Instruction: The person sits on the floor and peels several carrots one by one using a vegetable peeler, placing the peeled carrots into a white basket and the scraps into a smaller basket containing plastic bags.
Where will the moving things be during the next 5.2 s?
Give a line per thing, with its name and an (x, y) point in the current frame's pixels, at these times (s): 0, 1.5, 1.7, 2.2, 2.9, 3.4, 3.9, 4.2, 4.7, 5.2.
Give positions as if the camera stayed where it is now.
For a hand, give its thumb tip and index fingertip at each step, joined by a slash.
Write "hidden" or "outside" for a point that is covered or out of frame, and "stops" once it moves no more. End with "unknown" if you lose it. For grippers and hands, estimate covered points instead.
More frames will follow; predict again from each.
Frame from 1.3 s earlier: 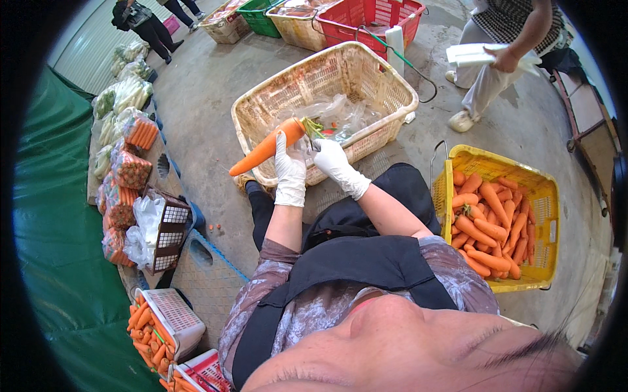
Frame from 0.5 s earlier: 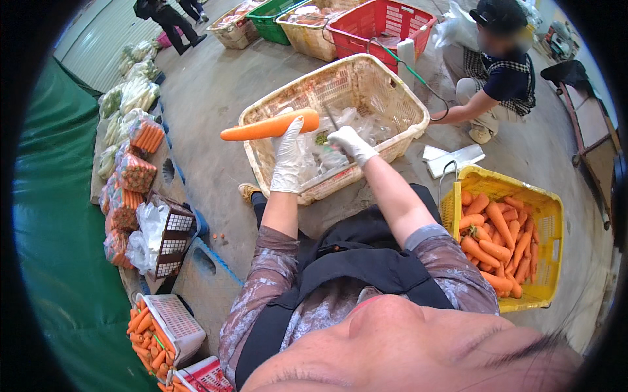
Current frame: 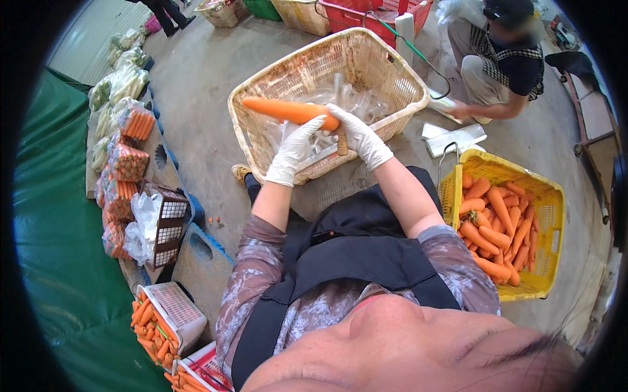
large tapered carrot: (291, 112) (329, 126) (335, 130) (326, 136) (350, 141) (351, 140) (318, 126) (346, 104) (377, 101) (379, 102)
wooden-handled peeling knife: (341, 122) (368, 118) (365, 124) (379, 105) (366, 116) (368, 116) (347, 133) (363, 121) (386, 121) (389, 122)
crumpled clear plastic bag: (343, 103) (343, 103) (343, 103) (343, 103) (343, 103) (343, 103) (343, 103) (343, 103) (343, 103) (368, 105)
left hand: (325, 122)/(318, 106) (334, 145)/(325, 136) (335, 149)/(328, 142) (336, 151)/(329, 137) (341, 136)/(345, 135) (343, 135)/(343, 134) (307, 117)/(311, 115) (309, 99)/(320, 106) (370, 109)/(368, 110) (380, 116)/(378, 114)
right hand: (332, 102)/(319, 112) (372, 122)/(371, 115) (366, 126)/(364, 122) (372, 115)/(377, 120) (354, 117)/(344, 118) (357, 117)/(347, 116) (339, 128)/(326, 137) (354, 108)/(342, 114) (381, 104)/(369, 111) (383, 106)/(372, 113)

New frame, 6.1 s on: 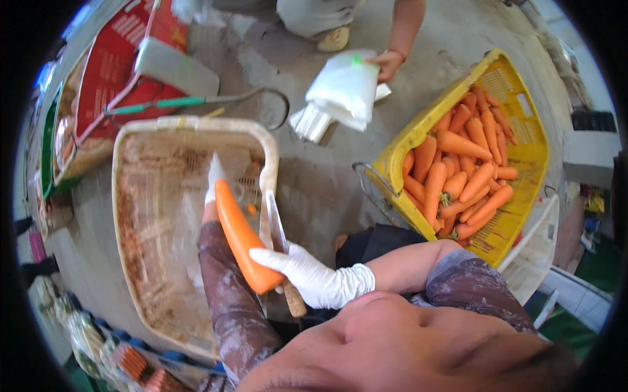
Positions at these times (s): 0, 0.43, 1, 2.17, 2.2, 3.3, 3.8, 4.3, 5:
large tapered carrot: (242, 238) (240, 250) (234, 244) (239, 325) (238, 327) (235, 337) (227, 345) (237, 357) (241, 351)
wooden-handled peeling knife: (282, 250) (281, 259) (276, 266) (245, 302) (244, 304) (245, 310) (263, 317) (269, 344) (264, 337)
crumpled clear plastic bag: (231, 171) (214, 173) (170, 176) (185, 273) (183, 275) (159, 292) (173, 285) (180, 304) (169, 303)
left hand: (227, 160)/(215, 149) (223, 166)/(208, 158) (167, 199)/(166, 191) (197, 300)/(163, 287) (196, 301)/(164, 287) (162, 307)/(160, 293) (159, 315)/(154, 306) (163, 333)/(157, 322) (156, 334)/(146, 324)
right hand: (255, 255)/(249, 248) (254, 262)/(250, 260) (249, 267)/(244, 257) (248, 342)/(240, 304) (249, 345)/(241, 307) (261, 350)/(251, 320) (262, 356)/(243, 348) (280, 329)/(257, 358) (278, 329)/(262, 352)

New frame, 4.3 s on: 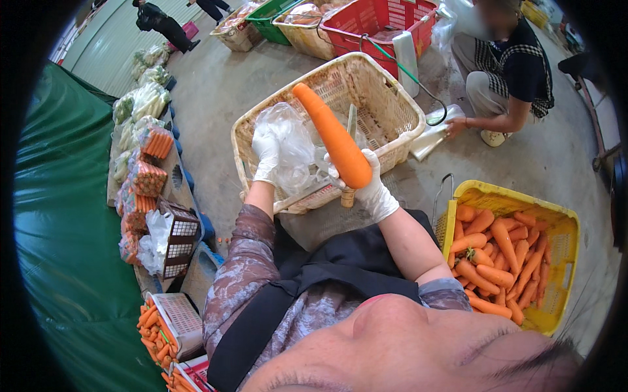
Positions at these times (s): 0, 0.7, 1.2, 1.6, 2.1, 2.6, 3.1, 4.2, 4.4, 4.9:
large tapered carrot: (333, 136) (337, 138) (324, 145) (317, 156) (320, 166) (355, 177) (424, 173) (372, 221) (363, 222) (339, 219)
wooden-handled peeling knife: (350, 152) (356, 145) (349, 154) (341, 158) (341, 164) (353, 224) (399, 223) (363, 268) (366, 251) (354, 241)
crumpled clear plastic bag: (283, 137) (292, 120) (290, 102) (305, 112) (303, 123) (301, 119) (298, 163) (281, 167) stops
left hand: (267, 123)/(270, 119) (279, 110)/(280, 103) (280, 111)/(292, 101) (292, 117)/(293, 106) (282, 114)/(291, 117) (274, 112)/(285, 109) (281, 132)/(298, 135) (362, 198)/(372, 186) (355, 197)/(365, 187) (329, 189)/(339, 184)
right hand: (368, 149)/(329, 154) (370, 146)/(334, 157) (340, 156)/(330, 156) (329, 168)/(324, 163) (339, 173)/(324, 172) (363, 196)/(351, 202) (438, 199)/(404, 185) (394, 239)/(355, 237) (387, 242)/(348, 238) (361, 232)/(331, 233)

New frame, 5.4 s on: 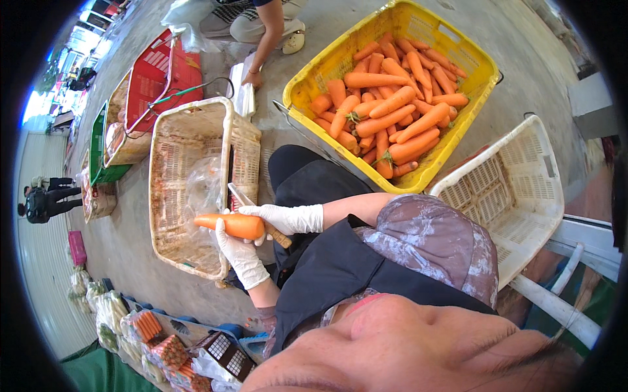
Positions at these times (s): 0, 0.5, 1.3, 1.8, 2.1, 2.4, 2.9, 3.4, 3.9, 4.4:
large tapered carrot: (231, 225) (210, 260) (200, 235) (203, 228) (206, 225) (207, 225) (205, 221) (205, 222) (193, 237) (197, 242)
wooden-handled peeling knife: (258, 215) (196, 223) (200, 216) (200, 208) (202, 207) (204, 211) (207, 201) (191, 186) (195, 191) (188, 200)
left hand: (216, 223)/(224, 214) (195, 262)/(198, 243) (211, 228)/(194, 221) (214, 222)/(200, 218) (218, 221)/(203, 216) (219, 221)/(203, 216) (216, 216)/(201, 212) (193, 223)/(203, 209) (179, 244)/(184, 217) (182, 249)/(184, 227)
right hand: (242, 209)/(240, 229) (208, 232)/(207, 224) (204, 210)/(197, 208) (204, 197)/(200, 197) (204, 197)/(200, 197) (204, 201)/(200, 201) (206, 202)/(205, 200) (188, 200)/(197, 201) (193, 204)/(200, 208) (195, 215)/(202, 216)

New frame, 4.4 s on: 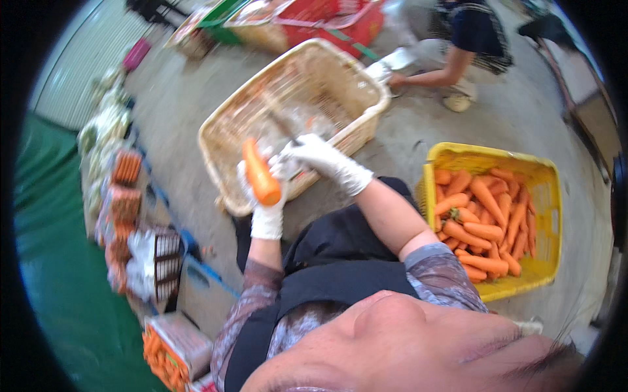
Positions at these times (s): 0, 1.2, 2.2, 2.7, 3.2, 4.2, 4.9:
large tapered carrot: (260, 173) (254, 135) (273, 159) (272, 185) (272, 195) (276, 203) (302, 186)
wooden-handled peeling knife: (291, 136) (298, 145) (320, 183) (315, 196) (308, 205) (312, 214) (329, 206)
left hand: (242, 165)/(263, 150) (273, 146)/(262, 139) (276, 174)/(282, 164) (282, 175)/(271, 167) (255, 180)/(266, 178) (253, 188)/(269, 187) (252, 187)/(270, 183)
right hand: (285, 154)/(287, 160) (283, 165)/(281, 153) (305, 181)/(301, 183) (298, 209)/(298, 195) (290, 224)/(292, 208) (296, 226)/(297, 222) (313, 197)/(315, 201)

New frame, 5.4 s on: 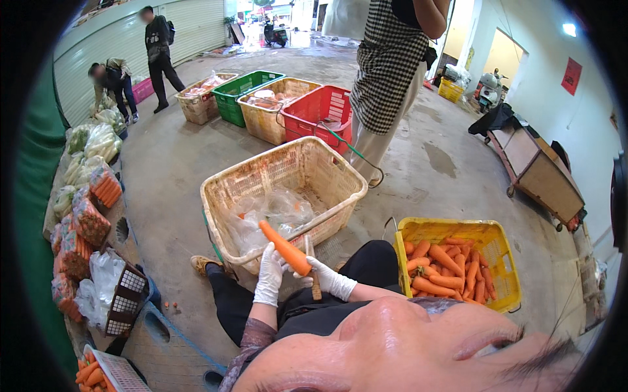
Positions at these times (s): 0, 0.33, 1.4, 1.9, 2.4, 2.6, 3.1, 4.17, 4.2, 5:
large tapered carrot: (286, 249) (276, 261) (289, 250) (447, 224) (474, 345) (446, 383) (419, 380) hidden hidden hidden
wooden-handled peeling knife: (312, 267) (305, 272) (315, 267) (461, 261) (496, 361) (472, 387) hidden (491, 266) (490, 259) (306, 204)
thick blunt carrot: hidden hidden hidden hidden hidden hidden hidden (473, 245) (467, 236) (284, 213)
left hand: (266, 244)/(276, 242) (261, 240)/(263, 235) (252, 227)/(267, 231) (292, 230)/(279, 220) (288, 238)/(276, 225) (292, 238)/(281, 224) (285, 242)/(278, 227) (293, 230)/(287, 218) (303, 226)/(297, 214) (279, 231)/(270, 223)
right hand: (306, 257)/(292, 268) (304, 266)/(288, 279) (313, 258)/(295, 267) (443, 258)/(450, 245) (482, 364)/(485, 356) outside/(456, 391) (445, 390)/outside (484, 262)/(479, 263) (483, 257)/(478, 257) (313, 206)/(310, 200)

